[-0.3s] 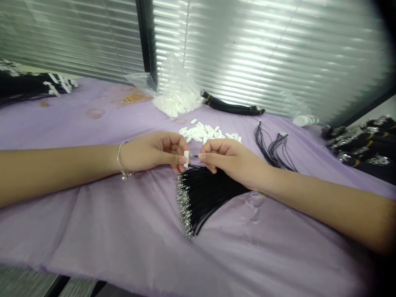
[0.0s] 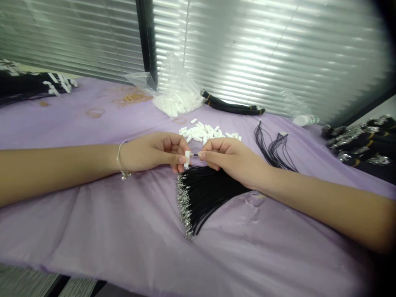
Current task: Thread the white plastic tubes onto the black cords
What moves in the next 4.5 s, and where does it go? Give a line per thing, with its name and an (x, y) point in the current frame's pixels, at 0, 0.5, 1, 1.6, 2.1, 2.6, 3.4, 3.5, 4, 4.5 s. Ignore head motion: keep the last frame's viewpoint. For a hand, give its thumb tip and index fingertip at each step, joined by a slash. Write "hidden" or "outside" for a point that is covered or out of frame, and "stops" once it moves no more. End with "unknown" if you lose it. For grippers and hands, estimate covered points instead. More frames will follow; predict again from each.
left hand: (188, 161)/(188, 159) (188, 162)/(187, 159) (189, 162)/(188, 160) (188, 164)/(188, 160) (189, 167)/(188, 163) (190, 167)/(187, 163) (192, 171)/(188, 165) (192, 170)/(188, 163) (189, 157)/(187, 153) (189, 158)/(187, 153)
right hand: (199, 154)/(206, 163) (200, 155)/(207, 165) (202, 159)/(208, 165) (204, 161)/(207, 168) (203, 159)/(207, 165) (202, 161)/(206, 168) (200, 160)/(202, 167) (199, 160)/(202, 166) (200, 173)/(198, 174) (207, 155)/(207, 157)

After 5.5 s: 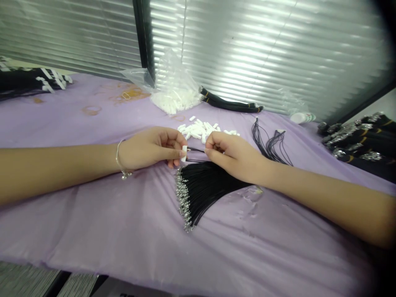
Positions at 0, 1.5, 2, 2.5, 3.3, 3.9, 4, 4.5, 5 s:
small white plastic connector: (184, 153) (186, 157) (186, 144) (188, 149) (186, 147) (182, 157) stops
large bundle of metal-tipped black cords: (206, 184) (206, 184) (206, 184) (206, 184) (216, 227) (215, 211) stops
left hand: (188, 155)/(186, 151) (190, 159)/(190, 154) (186, 151)/(196, 140) (187, 156)/(194, 146) (189, 151)/(191, 148) (187, 162)/(190, 157) (187, 162)/(190, 155) stops
right hand: (209, 152)/(211, 155) (202, 160)/(200, 162) (206, 168)/(203, 169) (203, 166)/(203, 169) (211, 201)/(213, 202) (205, 168)/(204, 174) (204, 168)/(203, 174) (204, 159)/(214, 168) (202, 157)/(201, 160)

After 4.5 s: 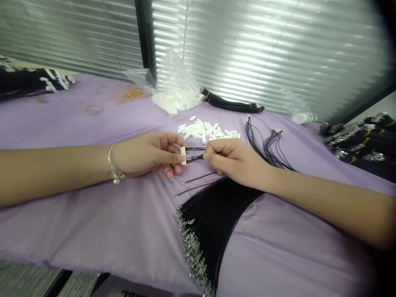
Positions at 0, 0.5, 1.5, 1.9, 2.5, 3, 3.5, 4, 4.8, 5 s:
right hand: (205, 158)/(215, 168) (203, 157)/(202, 159) (208, 162)/(213, 165) (205, 163)/(211, 169) (196, 164)/(199, 170) (193, 163)/(195, 171) (193, 164)/(193, 167) (197, 171)/(196, 170) (196, 176)/(197, 174) (200, 170)/(201, 171)

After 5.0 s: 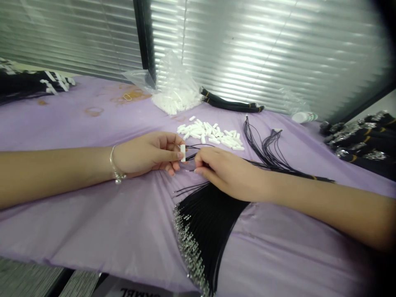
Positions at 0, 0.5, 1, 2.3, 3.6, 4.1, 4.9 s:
right hand: (199, 170)/(200, 171) (200, 165)/(201, 166) (197, 166)/(199, 166) (205, 153)/(201, 154) (205, 151)/(214, 159) stops

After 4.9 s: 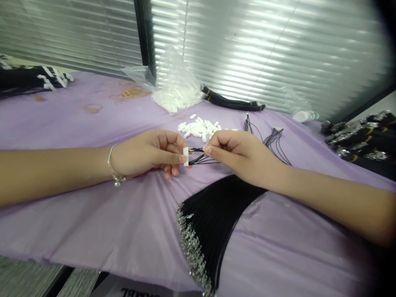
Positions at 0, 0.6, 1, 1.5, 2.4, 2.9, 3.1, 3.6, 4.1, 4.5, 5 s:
left hand: (189, 162)/(188, 157) (188, 160)/(188, 155) (188, 160)/(188, 153) (188, 161)/(187, 155) (188, 166)/(186, 161) (189, 163)/(189, 156) (188, 162)/(190, 156) (187, 163)/(190, 157) (187, 167)/(188, 161) (185, 154)/(187, 149) (184, 155)/(187, 149)
right hand: (206, 150)/(216, 159) (205, 147)/(212, 157) (204, 146)/(208, 156) (204, 150)/(206, 157) (198, 155)/(205, 163) (206, 150)/(206, 157) (206, 157)/(207, 162) (206, 156)/(207, 161) (201, 156)/(203, 162) (199, 167)/(198, 156) (202, 160)/(202, 161)

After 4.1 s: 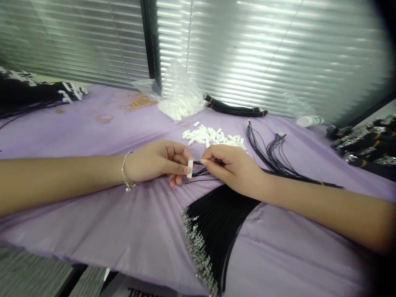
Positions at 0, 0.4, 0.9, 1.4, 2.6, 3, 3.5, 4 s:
small white plastic connector: (190, 168) (189, 157) (190, 158) (189, 159) (189, 166) stops
small bunch of black cords: (199, 168) (198, 158) (199, 160) (201, 161) (199, 167) stops
left hand: (193, 173)/(193, 167) (191, 160)/(192, 156) (190, 161)/(192, 156) (191, 162)/(194, 158) (194, 170)/(195, 175) (194, 171)/(192, 176) (195, 170)/(198, 173) (195, 171)/(201, 173)
right hand: (205, 162)/(207, 168) (204, 173)/(203, 162) (206, 166)/(206, 167) (209, 164)/(214, 165) (206, 166)/(209, 169) stops

